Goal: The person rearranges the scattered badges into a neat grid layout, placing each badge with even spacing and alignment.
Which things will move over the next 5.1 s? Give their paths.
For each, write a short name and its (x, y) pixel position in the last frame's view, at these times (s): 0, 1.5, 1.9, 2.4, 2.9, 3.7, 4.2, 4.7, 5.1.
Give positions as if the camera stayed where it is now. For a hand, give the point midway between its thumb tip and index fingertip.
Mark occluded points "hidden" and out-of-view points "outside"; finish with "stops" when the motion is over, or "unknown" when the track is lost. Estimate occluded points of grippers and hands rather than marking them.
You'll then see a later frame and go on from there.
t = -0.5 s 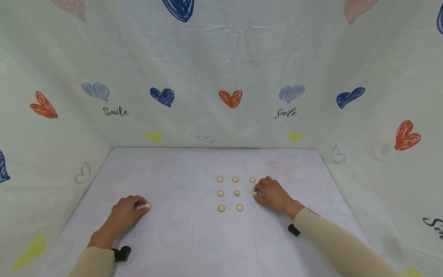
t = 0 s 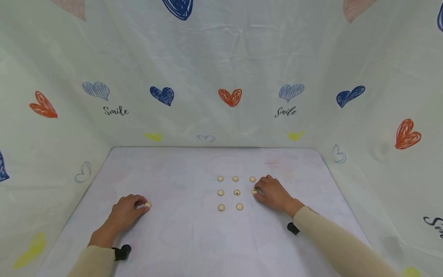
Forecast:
small round cream badge: (147, 205) (148, 203) (149, 203) (174, 193) (227, 202) (260, 205) stops
left hand: (142, 208) (143, 206) (144, 206) (171, 197) (224, 206) (259, 209) stops

